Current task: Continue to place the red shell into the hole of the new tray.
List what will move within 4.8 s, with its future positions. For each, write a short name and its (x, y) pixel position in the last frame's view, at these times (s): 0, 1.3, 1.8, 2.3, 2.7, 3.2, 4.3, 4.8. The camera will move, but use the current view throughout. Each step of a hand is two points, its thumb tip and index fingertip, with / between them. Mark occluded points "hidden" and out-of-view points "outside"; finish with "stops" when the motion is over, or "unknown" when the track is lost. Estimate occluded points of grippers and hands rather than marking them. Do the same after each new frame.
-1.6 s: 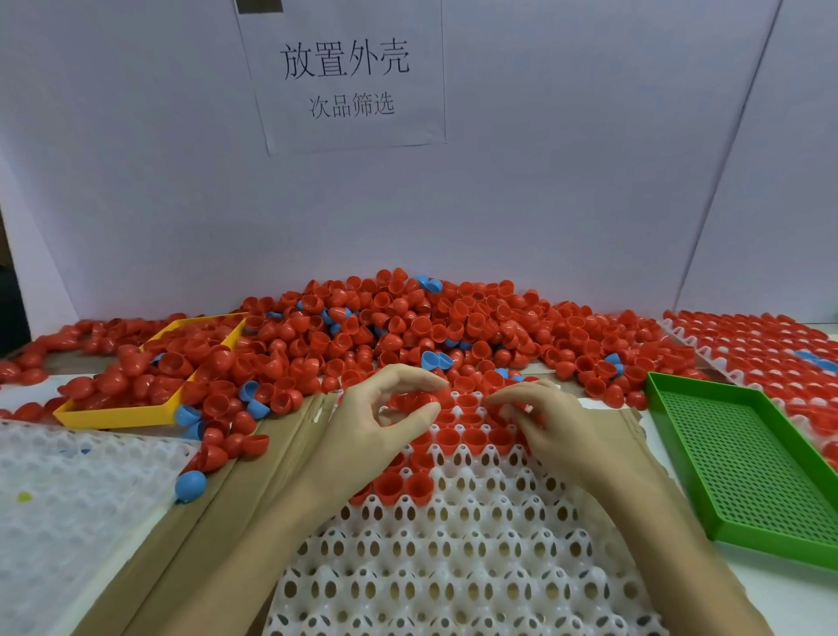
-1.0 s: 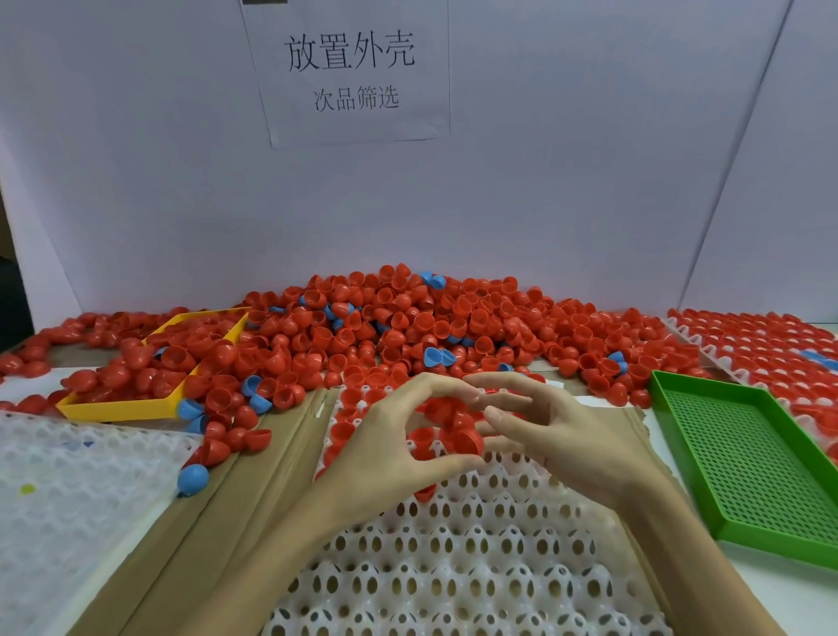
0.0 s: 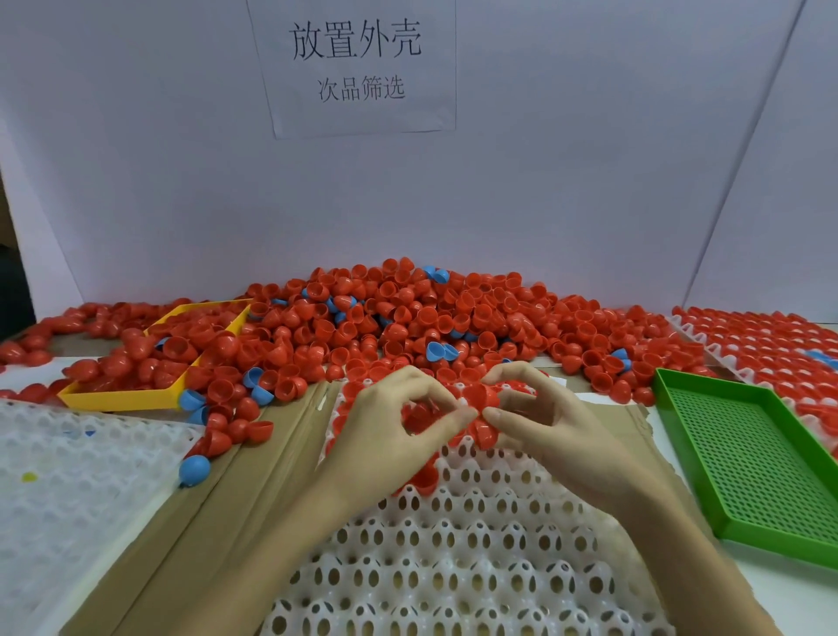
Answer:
red hinged plastic shell: (481, 413) (481, 410) (479, 418) (484, 451) (496, 468) (465, 465) stops
left hand: (473, 413)/(461, 416) (476, 418)/(498, 377) (461, 421)/(472, 405) (472, 450)/(483, 436) (497, 466)/(509, 442) (481, 451)/(494, 428) (299, 343)/(298, 340) (345, 318)/(340, 300)
right hand: (486, 413)/(479, 387) (503, 403)/(479, 387) (484, 427)/(472, 400) (527, 383)/(503, 388) (532, 382)/(511, 386) stops

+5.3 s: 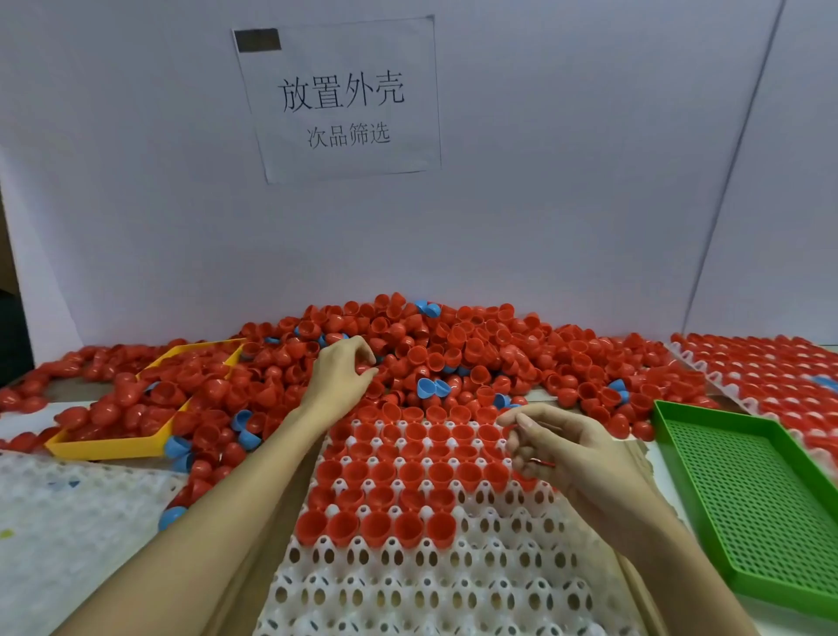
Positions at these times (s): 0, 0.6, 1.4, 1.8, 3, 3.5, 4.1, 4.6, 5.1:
red hinged plastic shell: hidden hidden (378, 379) (447, 460) (475, 518) stops
red hinged plastic shell: hidden hidden hidden hidden hidden hidden (482, 382) (421, 412) (399, 455)
left hand: (374, 368)/(372, 362) (325, 399)/(329, 367) (382, 382)/(386, 369) (431, 460)/(443, 439) (343, 444)/(346, 444) (340, 439)/(340, 438) (335, 441)/(334, 443) (423, 474)/(413, 412) (398, 456)/(411, 426)
right hand: (520, 421)/(497, 425) (520, 425)/(497, 426) (519, 421)/(496, 425) (489, 436)/(469, 410) (462, 501)/(461, 502) (496, 385)/(482, 377) (492, 376)/(472, 370) (452, 428)/(419, 410) (489, 370)/(458, 344)

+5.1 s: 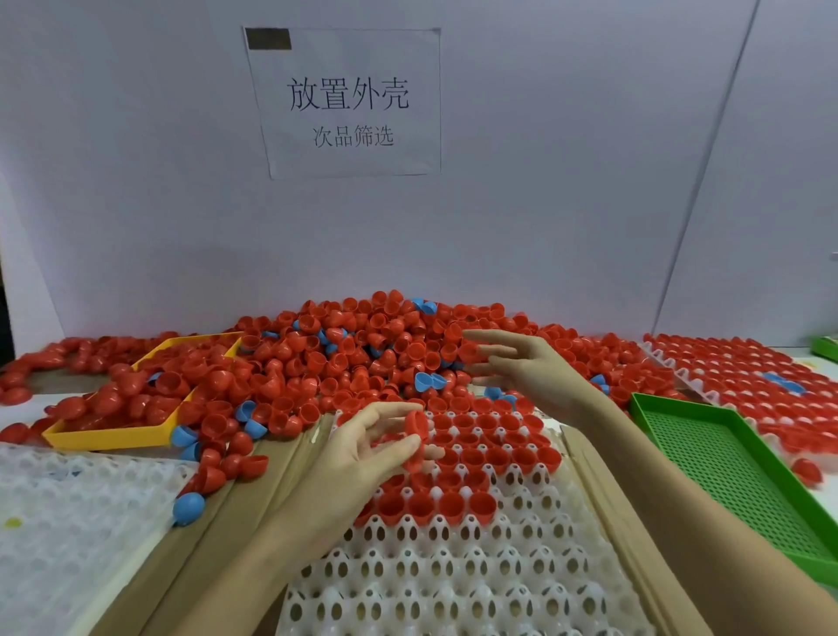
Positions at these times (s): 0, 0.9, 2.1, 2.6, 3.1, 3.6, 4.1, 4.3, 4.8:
red hinged plastic shell: (416, 437) (462, 442) (510, 496) stops
red hinged plastic shell: hidden hidden hidden hidden (549, 384) (470, 411) (433, 458) (441, 462) (511, 446)
left hand: (416, 438)/(426, 411) (443, 440)/(461, 423) (380, 449)/(365, 416) (369, 426)/(364, 405) (364, 420)/(366, 416) (416, 449)/(428, 414) (453, 478)/(439, 436) (454, 480)/(433, 431) (420, 440)/(425, 429)
right hand: (490, 363)/(461, 338) (470, 432)/(464, 422) (499, 497)/(496, 485) (527, 397)/(524, 403) (553, 392)/(547, 385) (486, 405)/(470, 403) (459, 446)/(440, 437) (454, 470)/(440, 437) (512, 453)/(508, 421)

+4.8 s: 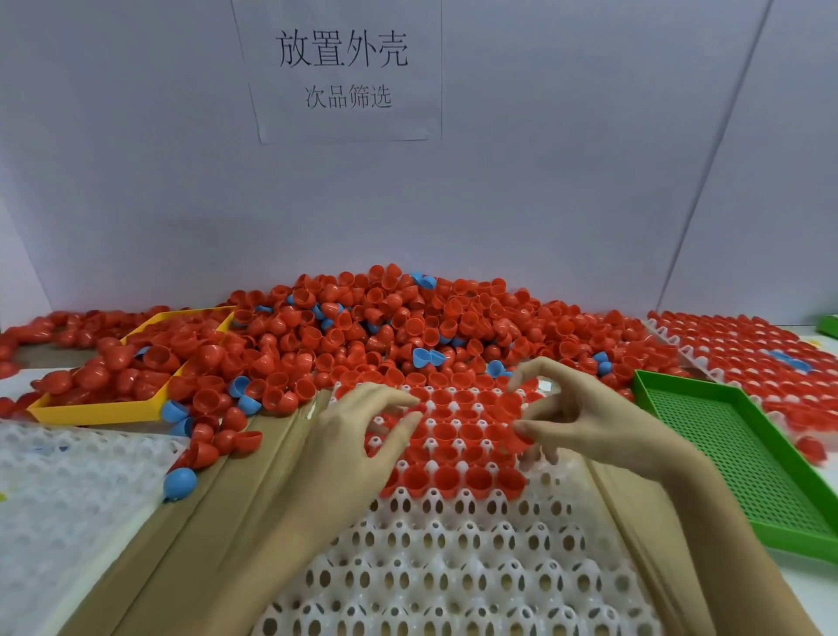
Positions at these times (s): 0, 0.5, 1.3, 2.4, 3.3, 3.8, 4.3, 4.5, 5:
red hinged plastic shell: (512, 422) (537, 464) stops
red hinged plastic shell: hidden hidden hidden (539, 342) (446, 417) (461, 458) (457, 436) (440, 422) (443, 400)
left hand: (417, 416)/(423, 405) (371, 409)/(368, 413) (350, 405)/(348, 408) (372, 412)/(368, 416) (424, 416)/(425, 396) (439, 439)/(449, 421) (458, 475)/(471, 453) (438, 440)/(452, 405) (426, 415)/(435, 390)
right hand: (513, 430)/(509, 397) (533, 460)/(532, 454) (548, 363)/(544, 366) (535, 342)/(552, 322) (497, 369)/(499, 345) (515, 378)/(508, 370) (518, 379)/(522, 362) (519, 392)/(518, 397) (507, 375)/(490, 353)

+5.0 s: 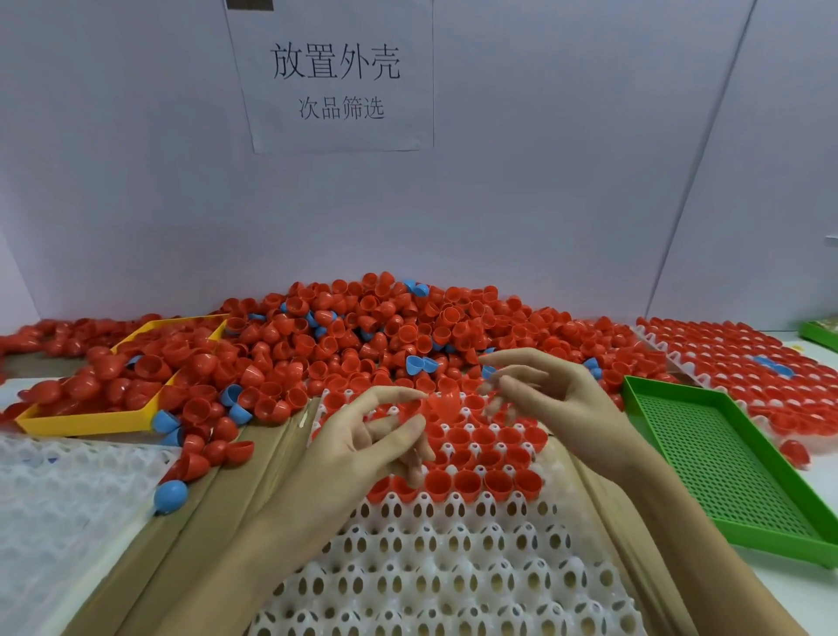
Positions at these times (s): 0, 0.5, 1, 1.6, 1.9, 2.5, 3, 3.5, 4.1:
red hinged plastic shell: (436, 408) (422, 410) (295, 383) (363, 352) (448, 408) (435, 412) (445, 418) (478, 414) (553, 471)
left hand: (420, 423)/(429, 398) (405, 413)/(401, 395) (288, 382)/(287, 368) (345, 347)/(351, 330) (429, 401)/(439, 378) (417, 406)/(431, 384) (428, 417)/(439, 385) (418, 401)/(413, 389) (335, 406)/(316, 401)
right hand: (499, 383)/(482, 361) (456, 426)/(440, 392) (510, 386)/(493, 379) (527, 377)/(510, 373) (494, 394)/(477, 373) (516, 375)/(508, 354) (476, 421)/(454, 398) (484, 416)/(468, 401) (556, 467)/(538, 466)

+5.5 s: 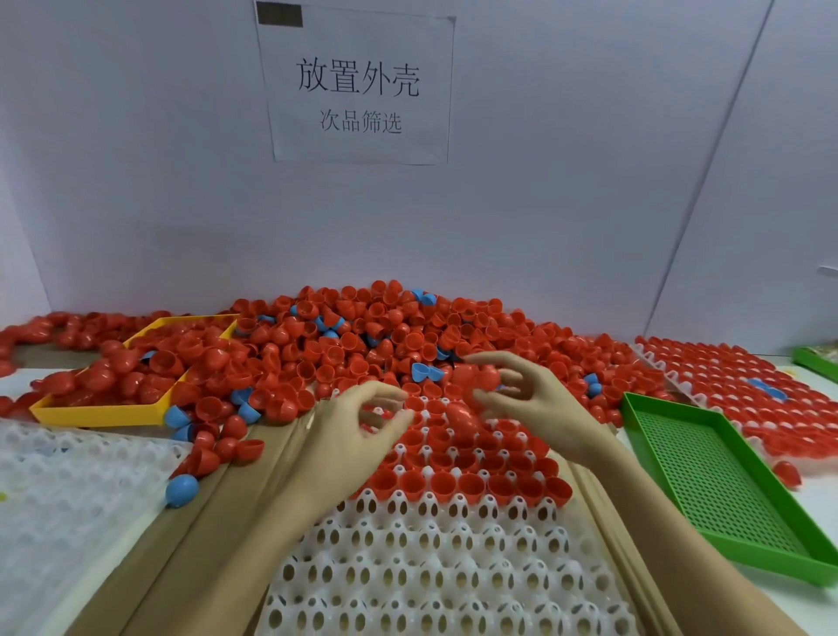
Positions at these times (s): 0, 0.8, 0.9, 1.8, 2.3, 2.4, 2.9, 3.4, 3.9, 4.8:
red hinged plastic shell: (463, 417) (437, 417) (437, 413) (313, 500) (311, 534) (319, 531) stops
red hinged plastic shell: hidden hidden hidden hidden hidden hidden hidden (414, 330) (433, 395) (407, 413)
left hand: (410, 410)/(410, 396) (422, 417)/(439, 408) (418, 410)/(438, 404) (306, 499)/(328, 488) (326, 511)/(344, 489) (331, 512)/(347, 487) (385, 378)/(386, 384) (393, 349)/(415, 331) (424, 408)/(434, 382) (386, 414)/(410, 413)
right hand: (474, 393)/(466, 359) (514, 370)/(535, 323) (519, 383)/(549, 324) (548, 391)/(529, 371) (556, 393)/(537, 373) (549, 398)/(533, 381) (557, 392)/(541, 379) (548, 388)/(533, 379) (530, 387)/(516, 377) (484, 427)/(477, 378)

